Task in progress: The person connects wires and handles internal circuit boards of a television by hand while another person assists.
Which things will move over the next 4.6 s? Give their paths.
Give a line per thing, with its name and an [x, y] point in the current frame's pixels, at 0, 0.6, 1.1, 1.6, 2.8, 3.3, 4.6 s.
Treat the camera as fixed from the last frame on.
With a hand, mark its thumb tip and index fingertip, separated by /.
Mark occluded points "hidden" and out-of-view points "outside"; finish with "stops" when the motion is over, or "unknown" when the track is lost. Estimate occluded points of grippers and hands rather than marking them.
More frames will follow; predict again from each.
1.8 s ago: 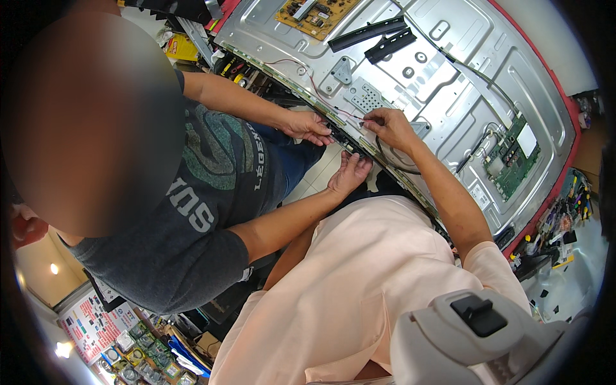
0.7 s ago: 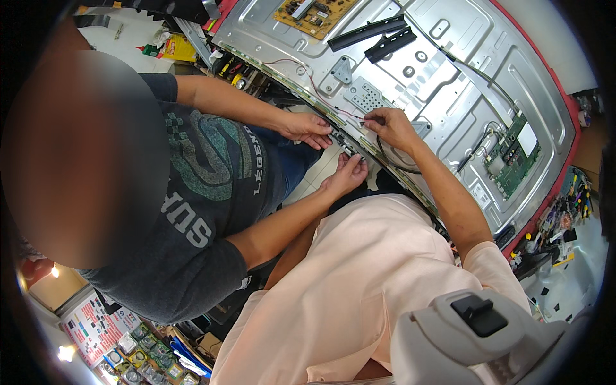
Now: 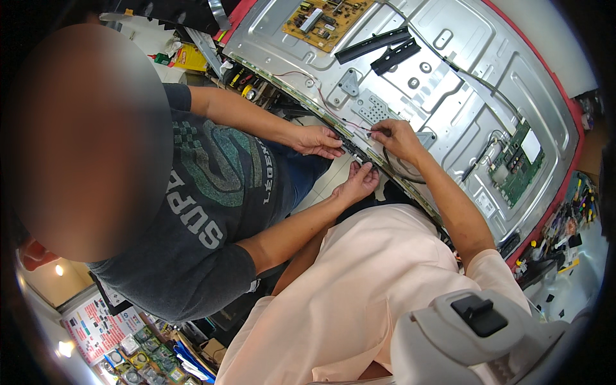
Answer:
left hand: [358, 164]/[370, 166] [358, 164]/[371, 168] [337, 152]/[341, 153] [339, 148]/[345, 149] [344, 151]/[349, 152] [342, 154]/[348, 156] [335, 166]/[332, 163]
right hand: [374, 136]/[374, 130] [379, 135]/[369, 127] [371, 153]/[362, 145] [368, 160]/[359, 154] [373, 154]/[363, 143] [379, 145]/[369, 135] [377, 145]/[368, 136]

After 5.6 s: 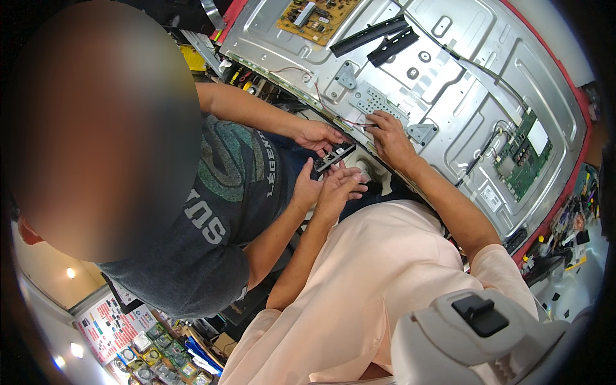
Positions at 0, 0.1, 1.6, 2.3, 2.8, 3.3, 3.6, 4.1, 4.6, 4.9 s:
small grey metal bracket: hidden hidden hidden hidden hidden hidden hidden [515, 260] [495, 267] [487, 264]
left hand: [357, 176]/[360, 171] [358, 177]/[361, 172] [362, 179]/[363, 174] [361, 180]/[363, 178] [343, 174]/[346, 154] [310, 111]/[326, 113] [338, 152]/[342, 143] [386, 178]/[381, 162] [462, 226]/[463, 213] [476, 252]/[478, 244]
right hand: [378, 137]/[368, 129] [378, 137]/[369, 129] [378, 137]/[367, 129] [377, 137]/[367, 129] [364, 138]/[358, 129] [460, 249]/[467, 245] [500, 274]/[503, 274] [515, 258]/[516, 262] [499, 266]/[502, 264] [484, 262]/[492, 262]

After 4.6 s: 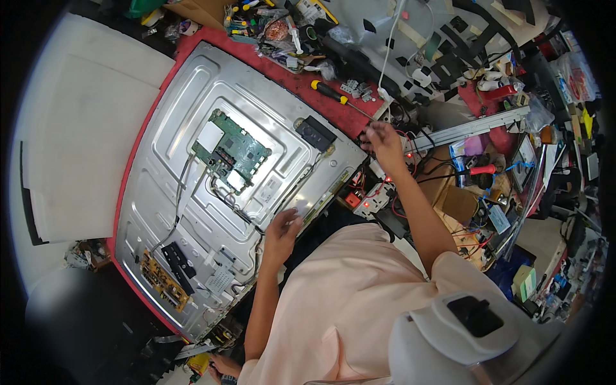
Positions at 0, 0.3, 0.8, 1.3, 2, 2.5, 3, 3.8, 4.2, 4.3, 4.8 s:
small grey metal bracket: [372, 136] [367, 151] [359, 154] [359, 156] [355, 162] [353, 165] [353, 165] [347, 151] stops
left hand: [299, 220]/[295, 212] [343, 181]/[339, 174] [352, 154]/[354, 158] [352, 154]/[357, 160] [353, 163]/[355, 169] [349, 160]/[351, 165] [351, 157]/[352, 162] [346, 157]/[342, 150] [351, 158]/[345, 148] [352, 158]/[346, 147] [348, 154]/[345, 151]
right hand: [367, 131]/[367, 123] [363, 157]/[364, 142] [358, 163]/[357, 145] [361, 162]/[354, 146] [369, 155]/[367, 150] [369, 157]/[367, 151] [361, 163]/[359, 149] [355, 156]/[353, 144] [357, 157]/[354, 146] stops

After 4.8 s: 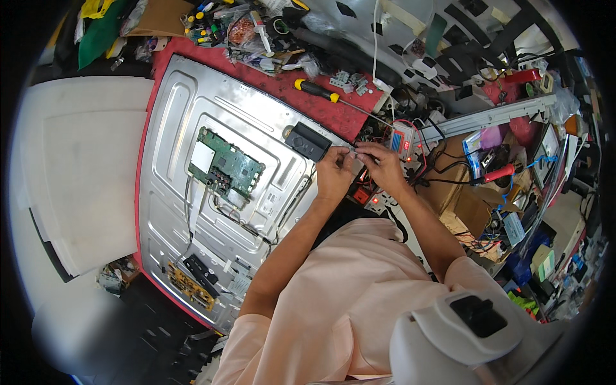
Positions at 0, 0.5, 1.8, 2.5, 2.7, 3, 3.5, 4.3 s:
left hand: [350, 154]/[346, 150] [347, 149]/[346, 153] [343, 142]/[347, 139] [352, 146]/[349, 140] stops
right hand: [360, 158]/[358, 148] [359, 162]/[360, 150] [364, 151]/[365, 147] [360, 159]/[360, 154] [361, 159]/[361, 154] [360, 152]/[361, 146] [357, 143]/[353, 147] [361, 153]/[361, 145]

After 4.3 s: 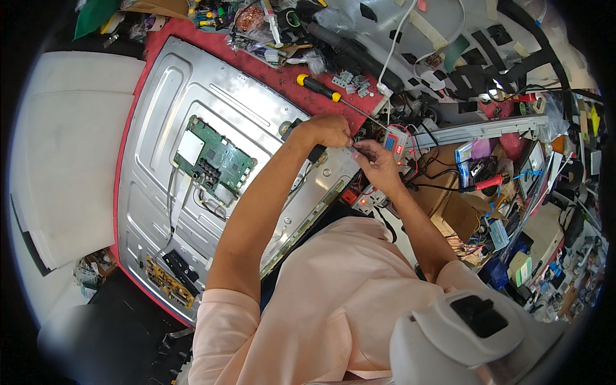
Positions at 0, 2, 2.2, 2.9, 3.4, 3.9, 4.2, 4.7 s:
left hand: [347, 144]/[342, 142] [344, 149]/[346, 142] [345, 140]/[347, 134] [341, 107]/[344, 100] [338, 103]/[336, 100] [337, 97]/[336, 91] [340, 99]/[340, 93] [343, 99]/[345, 94]

